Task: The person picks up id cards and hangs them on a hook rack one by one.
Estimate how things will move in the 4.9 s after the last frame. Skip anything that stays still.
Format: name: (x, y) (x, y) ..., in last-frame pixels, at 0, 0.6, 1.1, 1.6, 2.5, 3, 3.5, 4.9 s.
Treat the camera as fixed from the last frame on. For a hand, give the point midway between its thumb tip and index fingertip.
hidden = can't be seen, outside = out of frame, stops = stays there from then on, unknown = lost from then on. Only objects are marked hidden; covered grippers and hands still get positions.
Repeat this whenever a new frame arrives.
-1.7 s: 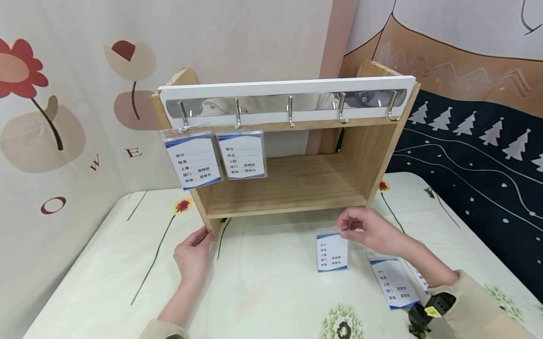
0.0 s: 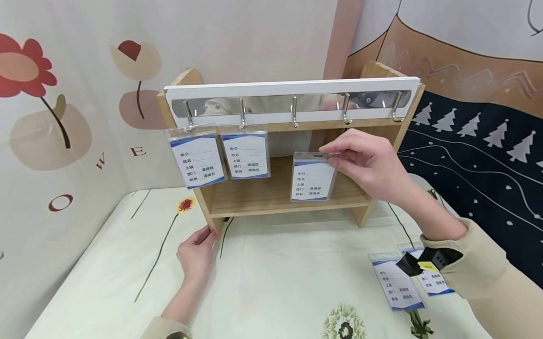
blue and white ID card in clear sleeve: (312, 177) (296, 163) (291, 155) stops
right hand: (321, 159) (308, 144) (303, 133) (299, 126) (304, 134) (323, 165) (338, 197) (371, 225)

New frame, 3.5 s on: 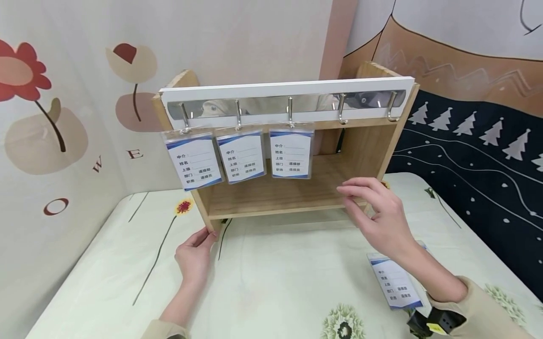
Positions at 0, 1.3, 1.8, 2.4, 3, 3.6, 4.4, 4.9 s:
right hand: (335, 197) (368, 225) (369, 227) (371, 235) (376, 246) (377, 252) (376, 256) (375, 257)

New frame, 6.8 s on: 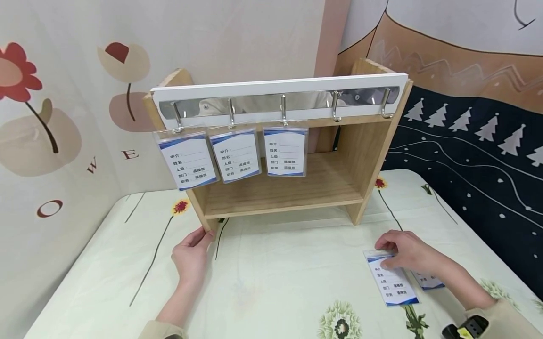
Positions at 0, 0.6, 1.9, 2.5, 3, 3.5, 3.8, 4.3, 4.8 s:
blue and white ID card in clear sleeve: (391, 278) (390, 279) (386, 280) (378, 274) (376, 269) (371, 260) (371, 253) (372, 241) (367, 228)
right hand: (371, 258) (370, 259) (369, 260) (363, 254) (363, 249) (364, 242) (365, 236) (368, 226) (364, 214)

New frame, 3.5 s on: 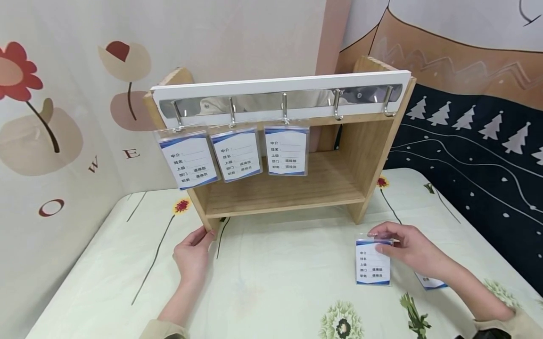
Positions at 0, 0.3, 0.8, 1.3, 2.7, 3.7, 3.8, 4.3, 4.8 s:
blue and white ID card in clear sleeve: (373, 260) (373, 253) (374, 241) (369, 227) (358, 191) (343, 159) (343, 158) (340, 153) (339, 154)
right hand: (366, 241) (367, 235) (370, 225) (366, 213) (360, 168) (346, 129) (346, 127) (343, 120) (342, 120)

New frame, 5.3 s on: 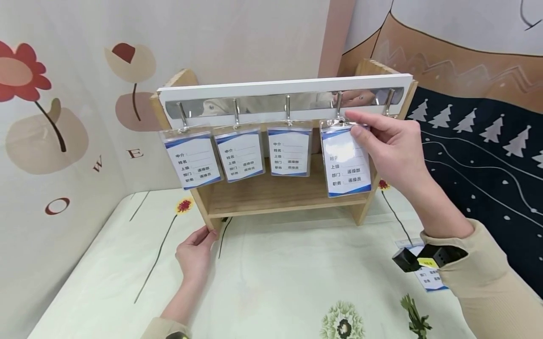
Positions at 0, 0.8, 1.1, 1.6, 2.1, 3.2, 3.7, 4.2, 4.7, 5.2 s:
blue and white ID card in clear sleeve: (346, 158) (348, 160) (339, 156) (334, 150) stops
right hand: (344, 120) (342, 120) (339, 122) (338, 121) (344, 123) (365, 178) (369, 192) (375, 198) (385, 217) (390, 225)

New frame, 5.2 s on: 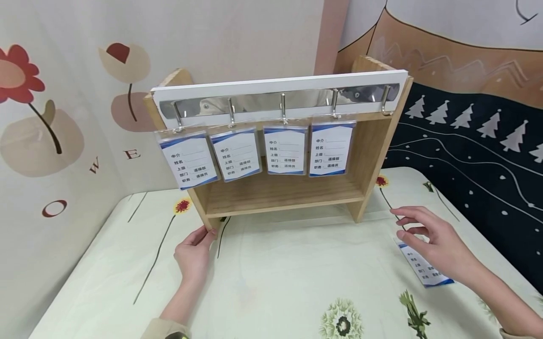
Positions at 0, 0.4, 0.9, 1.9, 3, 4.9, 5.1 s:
blue and white ID card in clear sleeve: (424, 264) (424, 264) (424, 264) (425, 263) (425, 265) (398, 226) (399, 215)
right hand: (388, 222) (398, 228) (407, 235) (408, 243) (413, 244) (399, 203) (401, 194)

